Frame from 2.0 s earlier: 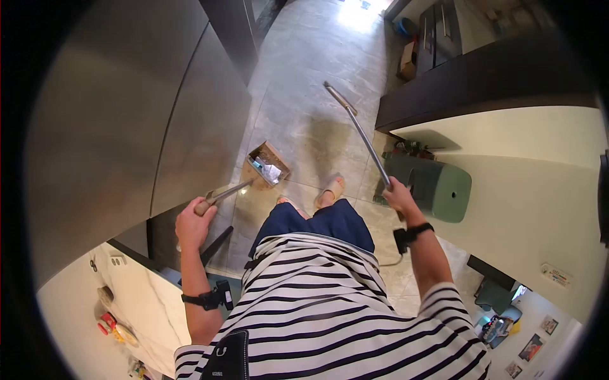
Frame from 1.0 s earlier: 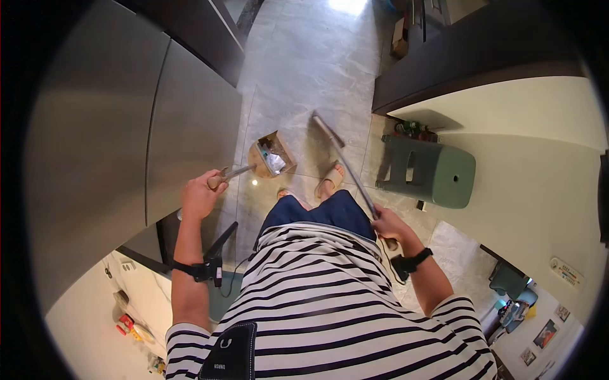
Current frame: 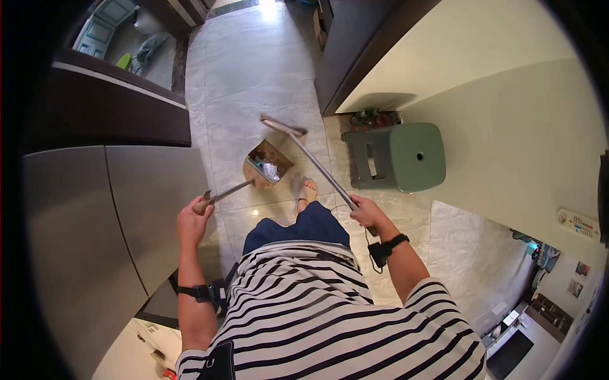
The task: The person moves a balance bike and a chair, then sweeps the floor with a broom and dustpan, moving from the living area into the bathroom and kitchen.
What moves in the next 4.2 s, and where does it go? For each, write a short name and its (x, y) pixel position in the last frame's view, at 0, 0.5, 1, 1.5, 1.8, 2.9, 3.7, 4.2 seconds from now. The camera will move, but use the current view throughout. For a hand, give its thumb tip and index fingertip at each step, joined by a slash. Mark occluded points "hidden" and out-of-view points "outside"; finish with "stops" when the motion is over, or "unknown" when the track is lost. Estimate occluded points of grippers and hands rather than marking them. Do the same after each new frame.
broom with metal handle: (314, 161) (345, 156) (318, 151) (268, 142) (260, 94) (246, 40) (238, 59) (232, 61)
tan long-handled dustpan: (265, 166) (276, 157) (264, 154) (214, 146) (197, 136) (193, 85) (205, 66) (178, 70)
left hand: (211, 206)/(203, 199) (213, 196)/(204, 188) (210, 195)/(201, 187) (177, 175)/(173, 168) (154, 185)/(150, 180) (148, 132)/(145, 134) (155, 101)/(152, 99) (153, 101)/(150, 99)
right hand: (354, 215)/(349, 200) (368, 216)/(365, 202) (360, 217)/(358, 199) (308, 189)/(312, 174) (287, 141)/(290, 128) (285, 58)/(290, 55) (282, 73)/(282, 73) (250, 81)/(251, 79)

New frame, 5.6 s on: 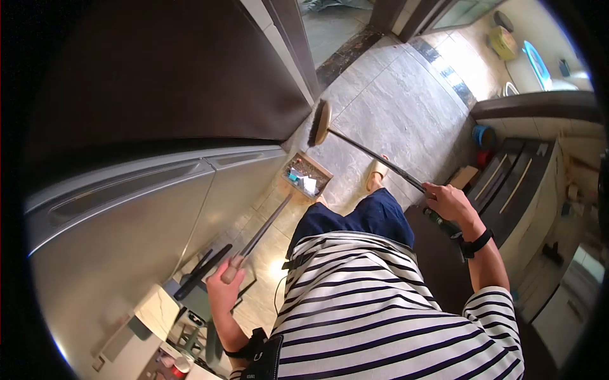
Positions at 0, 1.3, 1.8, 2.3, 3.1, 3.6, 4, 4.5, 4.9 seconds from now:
broom with metal handle: (365, 150) (404, 124) (393, 102) (461, 117) (425, 27) (438, 38) (432, 41) (446, 42) (448, 66)
tan long-handled dustpan: (304, 180) (328, 169) (345, 156) (393, 115) (429, 15) (411, 6) (420, 17) (419, 12) (426, 11)
left hand: (242, 270)/(230, 258) (265, 285)/(256, 275) (268, 257)/(256, 247) (314, 197)/(291, 187) (371, 11)/(352, 8) outside outside outside outside
right hand: (432, 200)/(425, 184) (457, 159)/(451, 151) (430, 136)/(424, 134) (487, 166)/(483, 163) (440, 58)/(437, 61) (468, 77)/(463, 78) (449, 78)/(445, 79) (462, 84)/(457, 81) (458, 105)/(454, 103)

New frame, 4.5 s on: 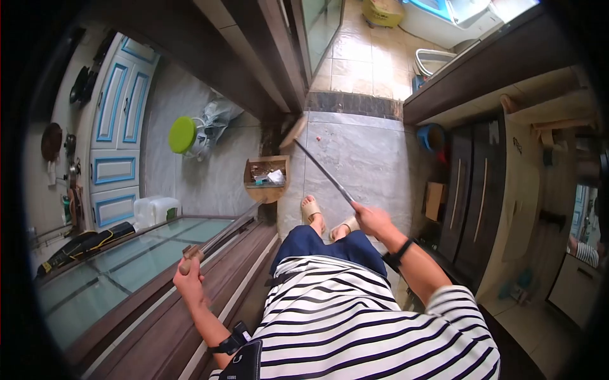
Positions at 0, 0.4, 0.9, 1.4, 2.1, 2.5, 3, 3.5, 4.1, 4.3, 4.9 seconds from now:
broom with metal handle: (318, 164) (340, 173) (385, 209) (369, 179) (416, 200) (410, 220) (428, 261) (400, 276) (386, 269) (369, 277) (343, 272)
tan long-handled dustpan: (266, 180) (270, 175) (294, 181) (303, 196) (306, 201) (326, 219) (361, 231) (375, 228) (327, 230) (309, 228) (281, 229)
left hand: (195, 258)/(188, 252) (195, 246)/(189, 238) (210, 229)/(204, 223) (215, 239)/(209, 230) (211, 240)/(203, 228) (215, 259)/(207, 245) (241, 254)/(231, 238) (249, 253)/(239, 235) (218, 230)/(212, 214) (208, 220)/(204, 205) (224, 215)/(225, 204)
right hand: (359, 214)/(354, 206) (371, 219)/(368, 211) (414, 276)/(414, 268) (385, 228)/(385, 225) (413, 275)/(419, 263) (401, 276)/(406, 265) (414, 321)/(422, 308) (383, 329)/(390, 316) (369, 321)/(372, 311) (364, 334)/(372, 318) (322, 322)/(334, 307)

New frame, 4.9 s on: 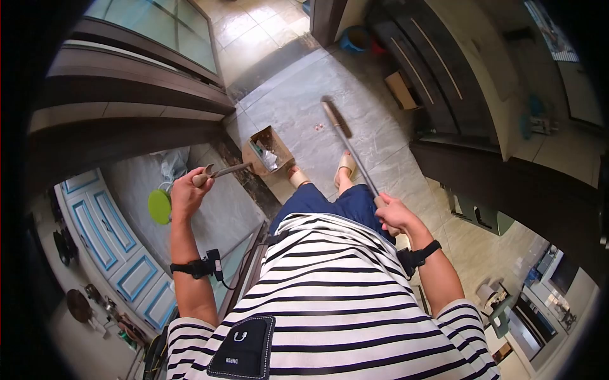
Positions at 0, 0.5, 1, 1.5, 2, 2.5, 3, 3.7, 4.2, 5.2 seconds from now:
broom with metal handle: (354, 155) (317, 165) (318, 158) (322, 140) (286, 169) (370, 145) (359, 185) (352, 143) (289, 140) (271, 34)
tan long-handled dustpan: (265, 153) (259, 162) (252, 172) (249, 178) (246, 186) (262, 168) (296, 151) (254, 158) (226, 166) (219, 107)
left hand: (211, 179)/(206, 172) (203, 198)/(198, 188) (201, 214)/(193, 206) (197, 235)/(191, 229) (204, 241)/(196, 234) (205, 218)/(199, 209) (246, 172)/(245, 157) (208, 199)/(200, 192) (196, 203)/(188, 199) (191, 172)/(185, 178)
right hand: (378, 214)/(377, 195) (391, 212)/(381, 196) (356, 195)/(347, 178) (394, 185)/(380, 165) (353, 184)/(343, 174) (408, 209)/(409, 187) (386, 240)/(386, 223) (371, 203)/(373, 183) (361, 194)/(356, 170) (346, 10)/(331, 15)

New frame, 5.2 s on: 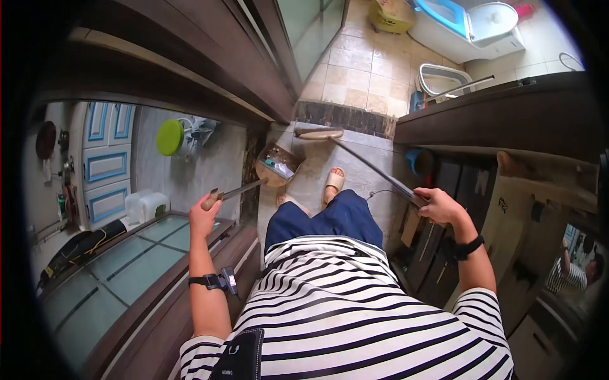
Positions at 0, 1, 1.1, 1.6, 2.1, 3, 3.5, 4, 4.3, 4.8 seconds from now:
broom with metal handle: (365, 161) (324, 184) (321, 187) (305, 203) (314, 187) (356, 158) (356, 161) (359, 154) (399, 120) (397, 98)
tan long-handled dustpan: (278, 165) (255, 174) (250, 177) (241, 179) (238, 182) (249, 176) (265, 168) (276, 161) (293, 150) (313, 139)
left hand: (219, 202)/(210, 195) (227, 212)/(221, 204) (229, 212)/(223, 202) (224, 208)/(217, 198) (223, 208)/(216, 197) (224, 206)/(218, 198) (222, 206)/(219, 200) (230, 210)/(226, 202) (247, 201)/(240, 190) (258, 184)/(252, 175)
right hand: (424, 211)/(414, 195) (388, 236)/(379, 214) (385, 239)/(377, 217) (390, 246)/(379, 222) (395, 228)/(385, 205) (451, 210)/(440, 190) (371, 209)/(370, 199) (417, 207)/(414, 187) (409, 159)/(408, 154) (434, 142)/(427, 131)

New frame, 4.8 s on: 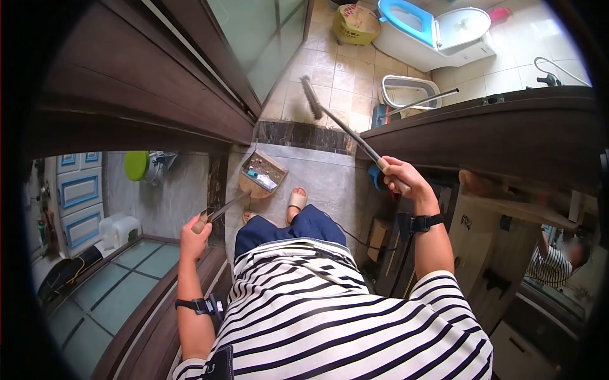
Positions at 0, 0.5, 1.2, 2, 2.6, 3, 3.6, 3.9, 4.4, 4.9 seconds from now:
broom with metal handle: (344, 127) (375, 123) (333, 153) (351, 157) (337, 136) (305, 154) (343, 100) (381, 55) (375, 65) (364, 66)
tan long-handled dustpan: (261, 176) (262, 174) (260, 176) (264, 179) (259, 179) (243, 179) (258, 158) (283, 126) (293, 118) (292, 115)
left hand: (210, 225)/(205, 215) (209, 223)/(203, 214) (207, 223)/(202, 213) (206, 221)/(202, 216) (208, 223)/(203, 217) (207, 222)/(201, 210) (203, 221)/(199, 208) (228, 208)/(221, 198) (233, 192)/(226, 185) (229, 183)/(223, 178)
right hand: (384, 173)/(378, 160) (415, 163)/(415, 163) (367, 200)/(361, 181) (369, 205)/(371, 187) (355, 185)/(356, 169) (347, 200)/(339, 180) (357, 154)/(356, 149) (373, 74)/(372, 75) (366, 92)/(369, 88) (390, 113)/(387, 105)

